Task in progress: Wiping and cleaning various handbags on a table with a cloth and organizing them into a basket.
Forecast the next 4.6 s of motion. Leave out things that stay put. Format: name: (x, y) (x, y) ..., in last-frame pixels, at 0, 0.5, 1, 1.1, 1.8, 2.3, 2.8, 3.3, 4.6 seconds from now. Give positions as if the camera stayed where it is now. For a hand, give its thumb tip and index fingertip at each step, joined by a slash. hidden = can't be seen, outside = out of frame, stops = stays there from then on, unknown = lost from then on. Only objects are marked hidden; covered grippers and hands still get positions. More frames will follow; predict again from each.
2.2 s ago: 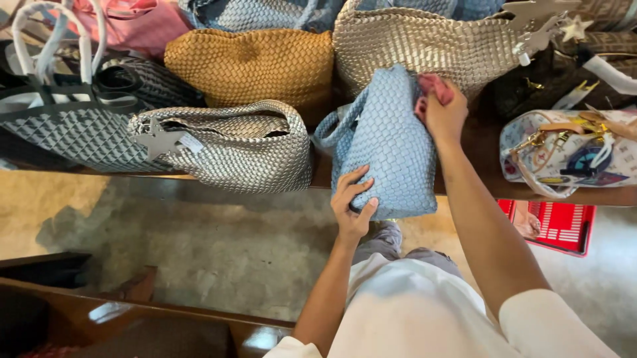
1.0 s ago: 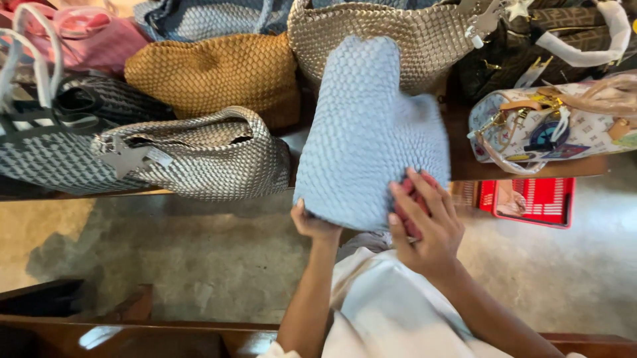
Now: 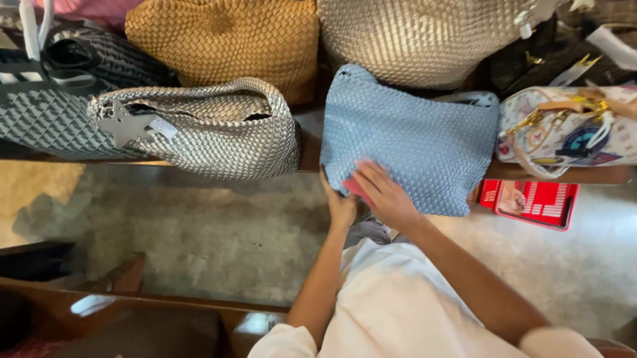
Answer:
light blue woven handbag: (408, 144) (411, 143) (403, 141) (405, 140) (405, 147) (405, 149) (404, 143) (405, 143) (352, 141)
red cleaning cloth: (357, 186) (345, 139) (455, 134) (438, 129) (348, 97) (471, 138) (406, 135) (345, 165) (342, 145)
left hand: (361, 186)/(323, 165) (356, 174)/(320, 163) (355, 169)/(317, 159) (356, 169)/(318, 160) (353, 172)/(314, 171) (358, 178)/(321, 170) (359, 174)/(320, 167) (343, 194)/(327, 180) (306, 172)/(283, 184)
right hand: (365, 192)/(353, 173) (346, 147)/(340, 134) (447, 144)/(452, 124) (431, 136)/(436, 118) (346, 119)/(328, 116) (474, 157)/(459, 133) (397, 154)/(385, 129) (350, 189)/(329, 179) (347, 156)/(337, 132)

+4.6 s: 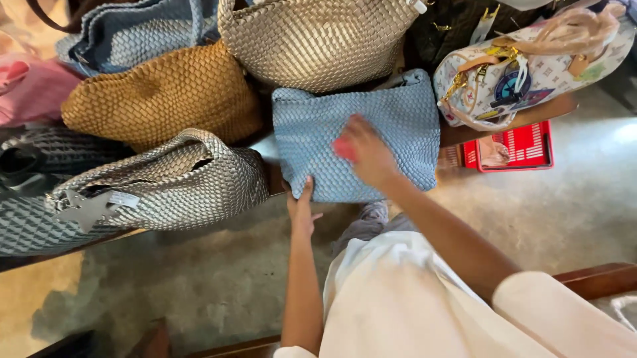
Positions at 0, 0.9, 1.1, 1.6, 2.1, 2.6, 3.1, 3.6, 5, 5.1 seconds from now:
light blue woven handbag: (356, 141) (405, 148) (403, 146) (402, 148) (408, 148) (416, 147) (392, 140) (377, 142) (392, 148) (395, 148)
red cleaning cloth: (346, 145) (454, 197) (457, 192) (460, 195) (416, 204) (326, 178) (329, 123) (435, 123) (455, 146) (436, 148)
left hand: (309, 172)/(285, 183) (351, 162)/(326, 169) (344, 162)/(323, 167) (346, 160)/(325, 166) (348, 161)/(331, 171) (311, 158)/(332, 169) (327, 163)/(310, 172) (323, 164)/(306, 179) (335, 164)/(318, 177) (337, 163)/(319, 177)
right hand: (351, 157)/(341, 132) (453, 206)/(455, 184) (456, 201)/(457, 184) (459, 204)/(457, 199) (411, 219)/(403, 190) (336, 179)/(316, 161) (338, 136)/(325, 112) (435, 134)/(437, 110) (443, 166)/(448, 139) (421, 178)/(425, 150)

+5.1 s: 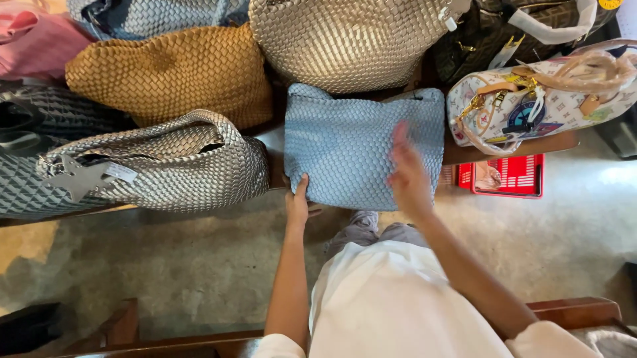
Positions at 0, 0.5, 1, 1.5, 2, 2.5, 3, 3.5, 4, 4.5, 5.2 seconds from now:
light blue woven handbag: (362, 149) (366, 150) (369, 142) (369, 148) (354, 145) (355, 152) (364, 140) (361, 153) (355, 145) (336, 154) (348, 149)
red cleaning cloth: (399, 144) (304, 166) (412, 171) (289, 149) (408, 121) (437, 174) (407, 161) (391, 167) (325, 225) (331, 111) (347, 192)
left hand: (306, 173)/(294, 188) (304, 178)/(299, 186) (301, 167)/(290, 171) (287, 172)/(296, 179) (288, 175)/(284, 180) (276, 173)/(285, 180) (291, 183)/(320, 179) (362, 218)/(309, 179) (342, 218)/(302, 184) (327, 214)/(290, 175) (335, 220)/(298, 175)
right hand: (390, 176)/(389, 148) (307, 187)/(295, 176) (403, 202)/(399, 176) (283, 172)/(279, 155) (411, 144)/(409, 119) (419, 169)/(429, 169) (378, 168)/(395, 147) (367, 167)/(382, 147) (355, 247)/(342, 219) (345, 113)/(326, 104) (346, 193)/(338, 193)

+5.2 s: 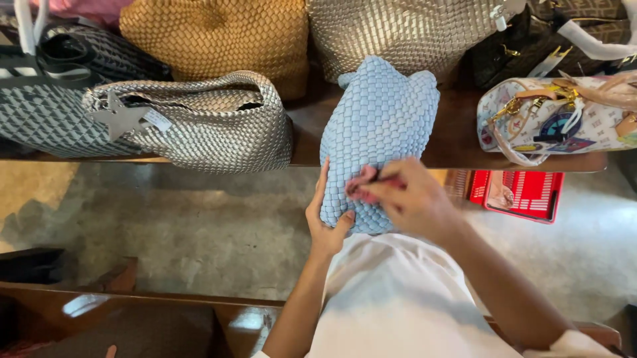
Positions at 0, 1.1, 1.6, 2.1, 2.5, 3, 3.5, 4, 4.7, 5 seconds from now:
light blue woven handbag: (376, 144) (370, 156) (366, 162) (370, 167) (371, 154) (350, 168) (351, 144) (330, 155) (328, 154) (322, 157)
red cleaning cloth: (368, 186) (369, 146) (366, 152) (381, 99) (347, 173) (423, 176) (394, 139) (329, 192) (326, 192) (373, 168)
left hand: (352, 212)/(323, 163) (355, 220)/(325, 168) (356, 223)/(325, 170) (354, 227)/(326, 172) (352, 225)/(326, 175) (324, 226)/(303, 174) (312, 198)/(293, 156) (316, 202)/(309, 173) (294, 191)/(293, 169) (277, 187)/(286, 182)
right hand: (367, 187)/(360, 185) (371, 132)/(379, 124) (367, 177)/(360, 169) (385, 99)/(377, 89) (358, 209)/(349, 196) (422, 157)/(422, 151) (391, 94)/(385, 81) (322, 203)/(326, 153) (344, 214)/(319, 193) (373, 169)/(372, 146)

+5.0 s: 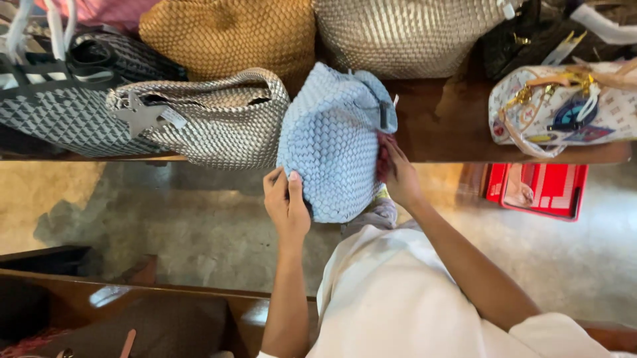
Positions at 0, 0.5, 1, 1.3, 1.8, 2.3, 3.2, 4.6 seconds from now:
light blue woven handbag: (333, 144) (346, 155) (367, 142) (378, 140) (378, 141) (382, 140) (383, 147) (392, 155)
red cleaning cloth: (383, 159) (414, 176) (434, 158) (425, 147) (318, 163) (430, 102) (378, 115) (462, 164)
left hand: (290, 173)/(299, 170) (281, 179)/(297, 198) (298, 160)/(305, 162) (306, 163)/(307, 160) (306, 165)/(302, 159) (338, 170)/(312, 157) (335, 175)/(312, 162) (329, 148)/(310, 142)
right hand: (383, 160)/(382, 138) (423, 155)/(412, 151) (429, 177)/(430, 151) (420, 173)/(413, 149) (308, 182)/(295, 170) (427, 112)/(419, 101) (377, 114)/(365, 101) (478, 156)/(469, 141)

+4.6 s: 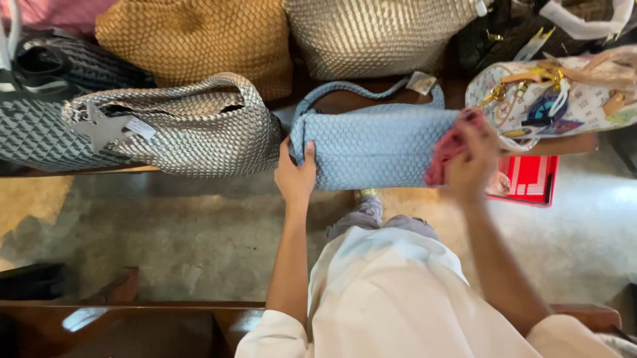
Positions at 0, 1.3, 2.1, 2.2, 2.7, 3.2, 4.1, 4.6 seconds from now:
light blue woven handbag: (378, 144) (385, 137) (386, 153) (387, 160) (394, 171) (413, 106) (411, 114) (400, 126)
red cleaning cloth: (450, 149) (319, 150) (461, 188) (466, 203) (472, 228) (451, 169) (323, 117) (385, 96)
left hand: (312, 141)/(292, 135) (312, 142)/(298, 136) (287, 154)/(298, 154) (295, 147)/(296, 155) (328, 175)/(313, 158) (339, 144)/(311, 129) (317, 152)/(314, 138) (303, 139)/(297, 132)
right hand: (466, 140)/(456, 125) (332, 166)/(328, 160) (468, 184)/(482, 159) (461, 192)/(468, 177) (468, 196)/(468, 180) (465, 152)/(468, 139) (314, 152)/(311, 107) (383, 103)/(380, 78)

